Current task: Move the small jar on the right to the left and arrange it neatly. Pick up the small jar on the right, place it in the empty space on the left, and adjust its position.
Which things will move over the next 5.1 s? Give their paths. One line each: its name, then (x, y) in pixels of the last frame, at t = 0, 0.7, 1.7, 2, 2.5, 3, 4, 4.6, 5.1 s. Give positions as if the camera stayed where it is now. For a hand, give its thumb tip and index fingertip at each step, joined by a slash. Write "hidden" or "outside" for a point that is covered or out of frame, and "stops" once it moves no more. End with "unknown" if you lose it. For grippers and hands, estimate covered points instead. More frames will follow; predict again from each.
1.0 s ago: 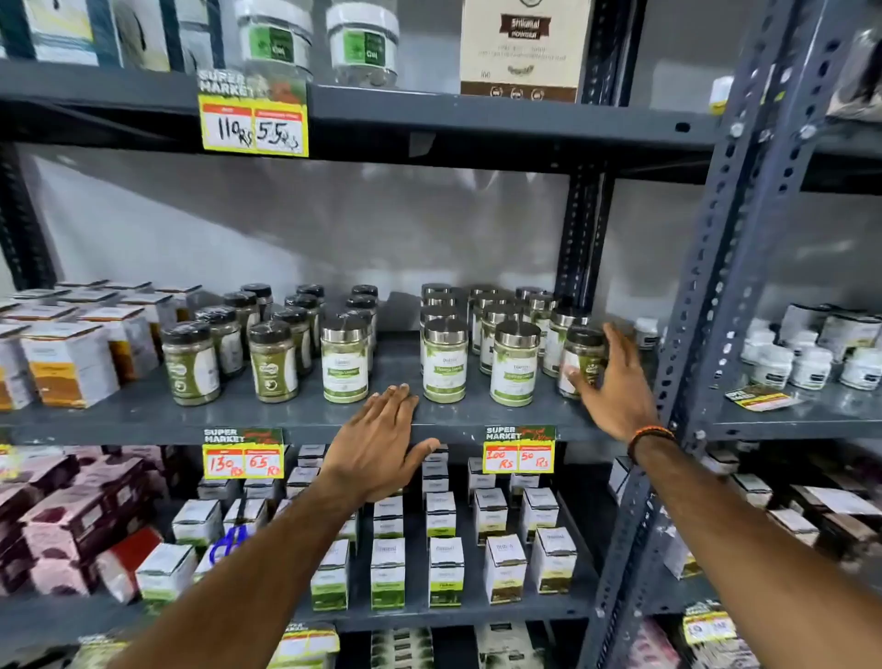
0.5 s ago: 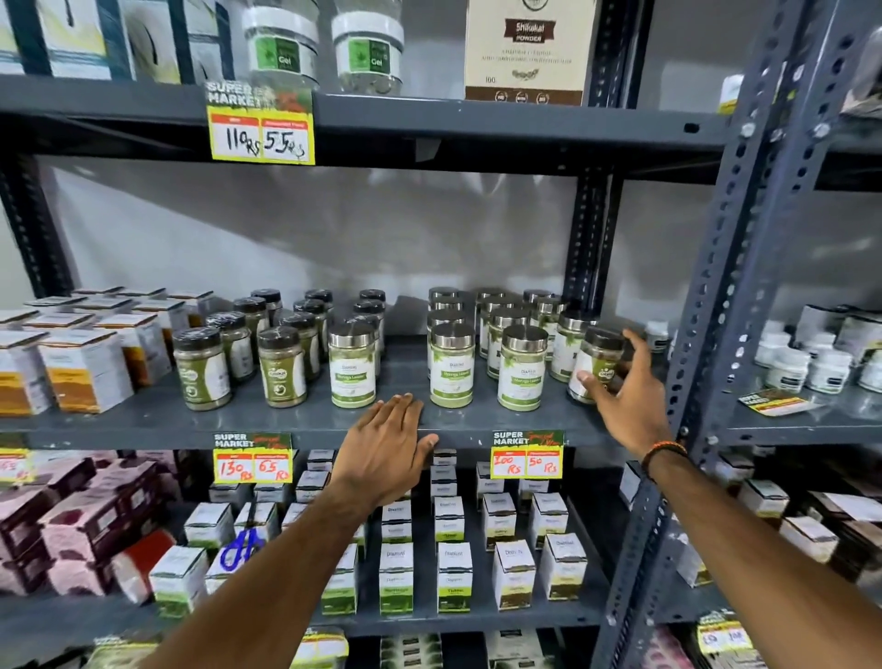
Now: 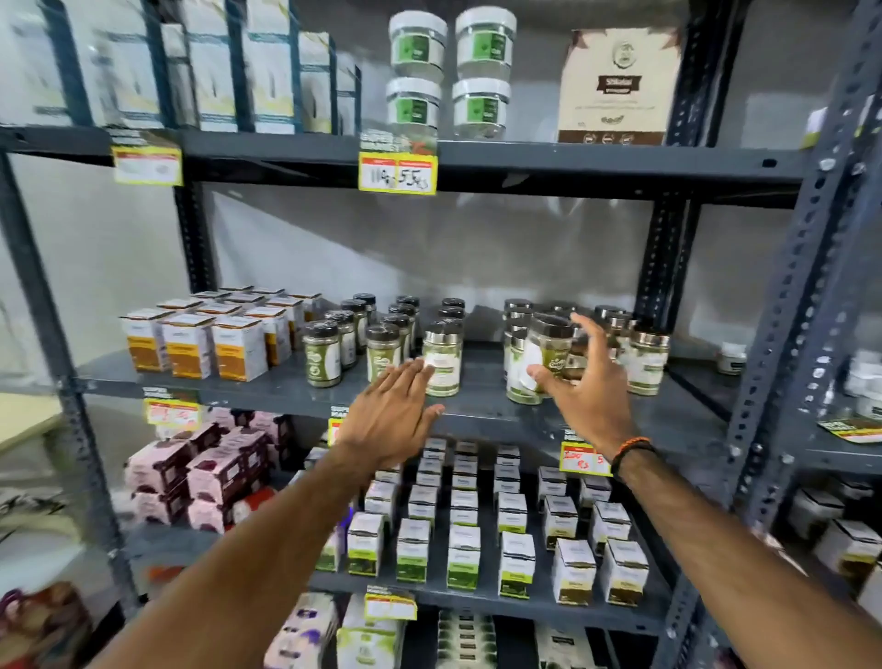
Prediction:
small green jar with dark lid: (546, 353) (398, 370) stops
white-labelled jar with silver lid: (442, 359) (442, 359) (442, 359) (438, 357) (462, 329) (642, 332) (659, 378) stops
left hand: (438, 403)/(428, 364) (290, 399)/(283, 377) (290, 398)/(285, 377) (290, 398)/(286, 377) (301, 363)/(292, 342) (500, 376)/(482, 357) (506, 412)/(487, 393) (507, 412)/(487, 392) (513, 417)/(494, 384)
right hand: (531, 367)/(573, 316) (379, 383)/(418, 334) (424, 352)/(446, 339) (421, 374)/(447, 324) (450, 346)/(479, 294) (623, 346)/(662, 289) (634, 413)/(661, 396) (636, 407)/(658, 399) (645, 408)/(681, 384)

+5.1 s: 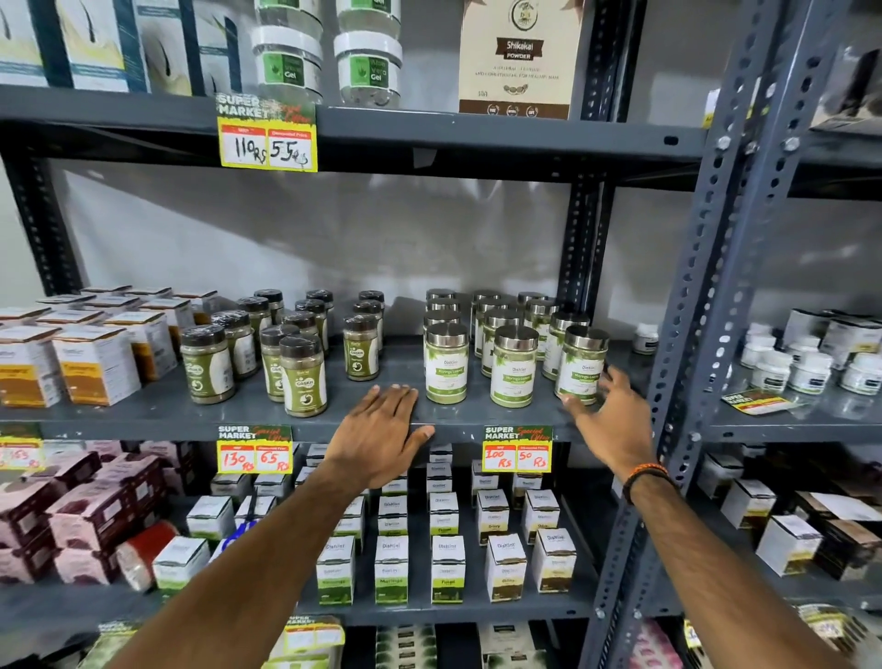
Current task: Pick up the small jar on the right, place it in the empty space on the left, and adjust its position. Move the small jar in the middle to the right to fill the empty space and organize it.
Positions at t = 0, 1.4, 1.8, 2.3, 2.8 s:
small green jar with dark lid: (303, 375) (308, 375) (339, 367) (353, 364) (353, 364)
white-labelled jar with silver lid: (582, 364) (544, 365) stops
left hand: (431, 422)/(412, 385) (182, 415)/(172, 394) stops
right hand: (566, 400)/(601, 372) (291, 413)/(311, 395) (314, 400)/(346, 391) (329, 393)/(357, 392) (328, 393)/(358, 393)

